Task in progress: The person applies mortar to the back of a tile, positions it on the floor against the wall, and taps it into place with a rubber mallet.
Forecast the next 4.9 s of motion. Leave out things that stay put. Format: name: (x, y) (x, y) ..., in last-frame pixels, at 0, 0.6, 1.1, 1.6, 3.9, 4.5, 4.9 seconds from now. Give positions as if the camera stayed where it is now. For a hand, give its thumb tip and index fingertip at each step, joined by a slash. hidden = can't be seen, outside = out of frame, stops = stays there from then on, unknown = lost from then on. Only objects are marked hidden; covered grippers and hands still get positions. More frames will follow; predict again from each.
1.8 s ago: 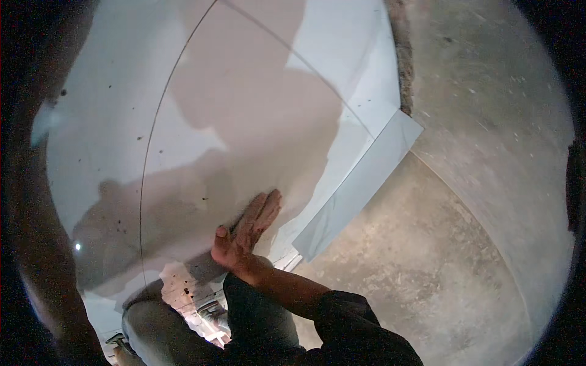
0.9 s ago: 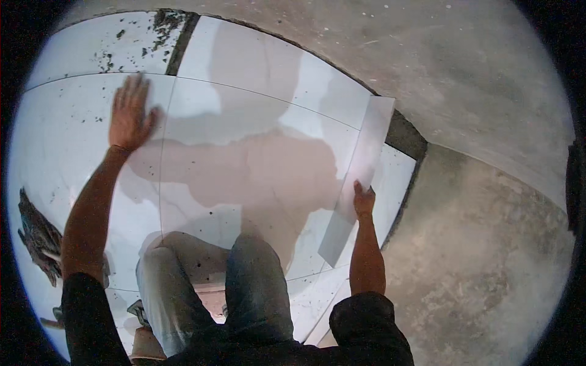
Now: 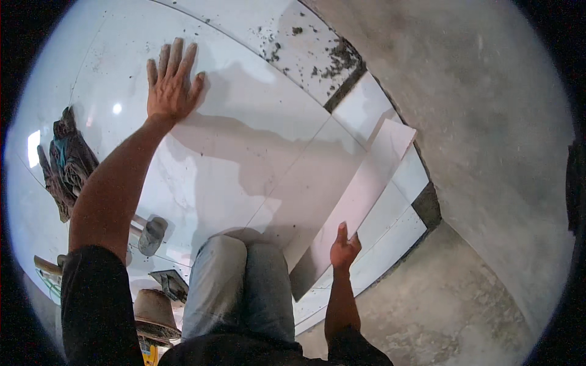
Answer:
narrow white tile strip: (355, 203) (350, 189) (348, 192) (344, 187) (353, 199) (356, 198) (344, 189)
left hand: (201, 73)/(195, 43) (197, 83)/(194, 50) (192, 79)/(184, 52) (190, 83)/(182, 59) unknown
right hand: (343, 224)/(345, 228) (334, 210)/(338, 212) (330, 205)/(332, 215) (328, 196)/(326, 213) (335, 205)/(333, 213) (335, 204)/(333, 214) (329, 193)/(328, 206)

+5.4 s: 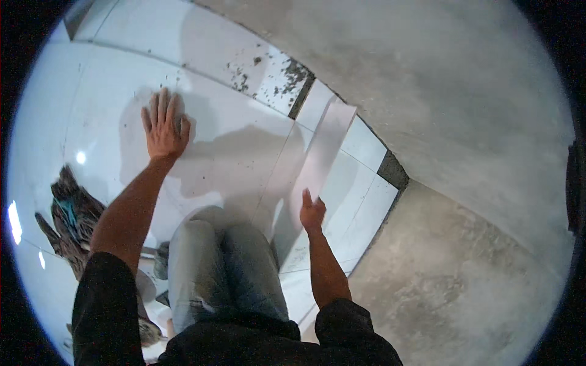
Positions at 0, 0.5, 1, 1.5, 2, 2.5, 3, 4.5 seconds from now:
narrow white tile strip: (313, 178) (321, 245) (305, 274) (292, 277) (304, 273) hidden hidden hidden
wide white tile with ribbed beige back: (353, 135) (353, 135) (353, 135) (353, 135) (353, 135) (352, 137) (345, 135) (381, 187)
left hand: (183, 118)/(176, 93) (168, 123)/(162, 102) (171, 229)/(157, 212) (207, 277)/(194, 256) (212, 264)/(195, 244) (292, 116)/(280, 105) (279, 97)/(260, 94) (341, 137)/(319, 137)
right hand: (303, 197)/(309, 193) (309, 284)/(303, 290) (290, 287)/(280, 293) (278, 286)/(271, 293) (294, 279)/(292, 283) (370, 159)/(372, 159) (369, 152)/(368, 159) (403, 191)/(394, 189)

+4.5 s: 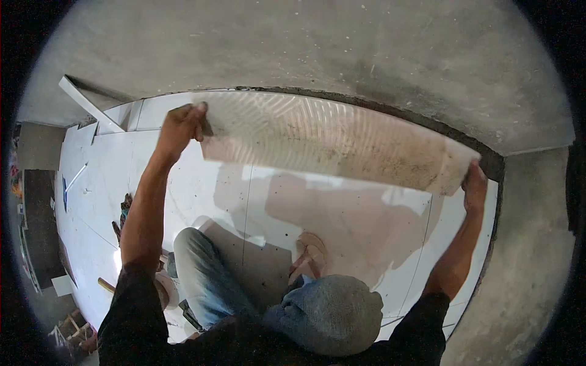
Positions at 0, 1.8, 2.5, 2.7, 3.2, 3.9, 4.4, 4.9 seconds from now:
wide white tile with ribbed beige back: (334, 139) (303, 154) stops
rubber mallet with wooden handle: (154, 255) (154, 255) (154, 255) (163, 248) (173, 266) (182, 272) stops
bucket of wet mortar: (137, 294) (137, 294) (137, 294) (137, 294) (137, 294) (154, 299) (142, 298) (141, 226)
mortar trowel with wooden handle: (109, 287) (109, 287) (109, 287) (109, 287) (109, 287) (109, 287) (116, 286) (109, 203)
left hand: (204, 107)/(208, 120) (208, 274)/(196, 258) (164, 276)/(172, 270) (172, 245)/(170, 248) (183, 283)/(173, 274) (142, 317)/(151, 312) (133, 317)/(139, 311) (113, 247)/(123, 239)
right hand: (477, 162)/(467, 169) (313, 226)/(319, 213) (151, 252)/(138, 226) (162, 279)/(148, 263) (194, 228)/(187, 211) (147, 282)/(155, 271) (134, 286)/(144, 285) (140, 213)/(158, 213)

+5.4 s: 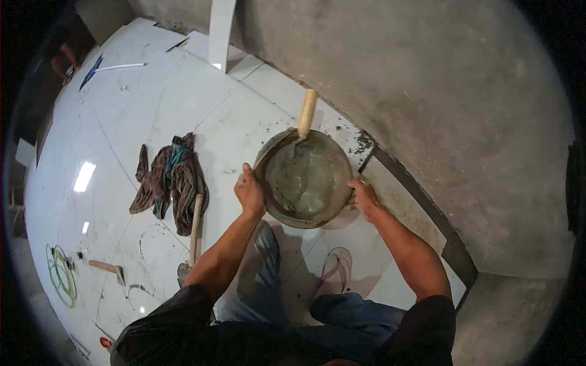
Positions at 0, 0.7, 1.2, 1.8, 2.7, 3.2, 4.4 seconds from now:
bucket of wet mortar: (303, 178) (303, 178) (306, 178) (306, 179) (307, 179) (306, 178) (257, 161)
mortar trowel with wooden handle: (302, 135) (327, 155) (346, 163) (333, 184) (329, 179) (316, 195) (416, 222)
left hand: (245, 165)/(259, 176) (266, 200)/(262, 205) (266, 199)/(262, 204) (267, 200)/(264, 203) (267, 199)/(265, 203) (267, 199)/(265, 204) (215, 154)/(219, 158)
right hand: (350, 180)/(347, 185) (344, 146)/(337, 133) (368, 181)/(372, 166) (348, 202)/(354, 190) (345, 194)/(354, 185) (330, 211)/(342, 203) (418, 238)/(413, 240)

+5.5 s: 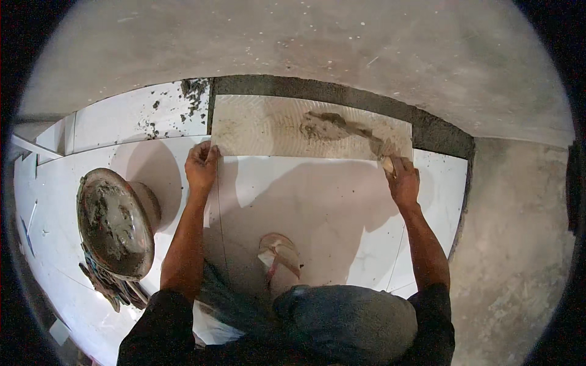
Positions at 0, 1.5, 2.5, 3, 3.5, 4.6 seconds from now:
mortar trowel with wooden handle: (371, 146) (416, 152) (90, 187) (106, 220) (133, 237) (317, 138)
left hand: (213, 149)/(211, 147) (216, 151)/(212, 144) (118, 265)/(118, 257) (122, 261)/(115, 252) (122, 261)/(117, 253) (212, 160)/(211, 158)
right hand: (389, 173)/(393, 157) (424, 179)/(432, 167) (107, 186)/(102, 176) (114, 219)/(110, 207) (141, 242)/(142, 220) (332, 157)/(336, 136)

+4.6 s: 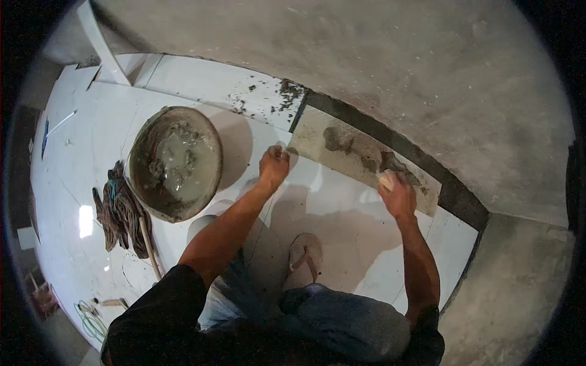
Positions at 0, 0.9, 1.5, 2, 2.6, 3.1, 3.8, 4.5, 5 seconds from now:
wide white tile with ribbed beige back: (366, 156) (366, 158) (380, 165) (373, 162) (372, 162) (375, 160) (373, 169) (369, 176) (370, 176)
mortar trowel with wooden handle: (374, 167) (364, 168) (374, 171) (364, 169) (366, 165) (370, 154) (409, 171) (417, 200) (420, 205)
left hand: (283, 153)/(282, 151) (292, 137)/(283, 142) (301, 128)/(292, 135) (302, 123)/(290, 130) (301, 119)/(292, 133) (307, 119)/(297, 134) (297, 124)/(293, 143) (286, 139)/(284, 152) (292, 138)/(288, 152)
right hand: (380, 186)/(388, 171) (369, 193)/(379, 180) (373, 195)/(383, 180) (365, 196)/(375, 182) (369, 193)/(378, 182) (376, 186)/(385, 170) (407, 198)/(415, 185) (406, 221)/(411, 219) (415, 223)/(419, 223)

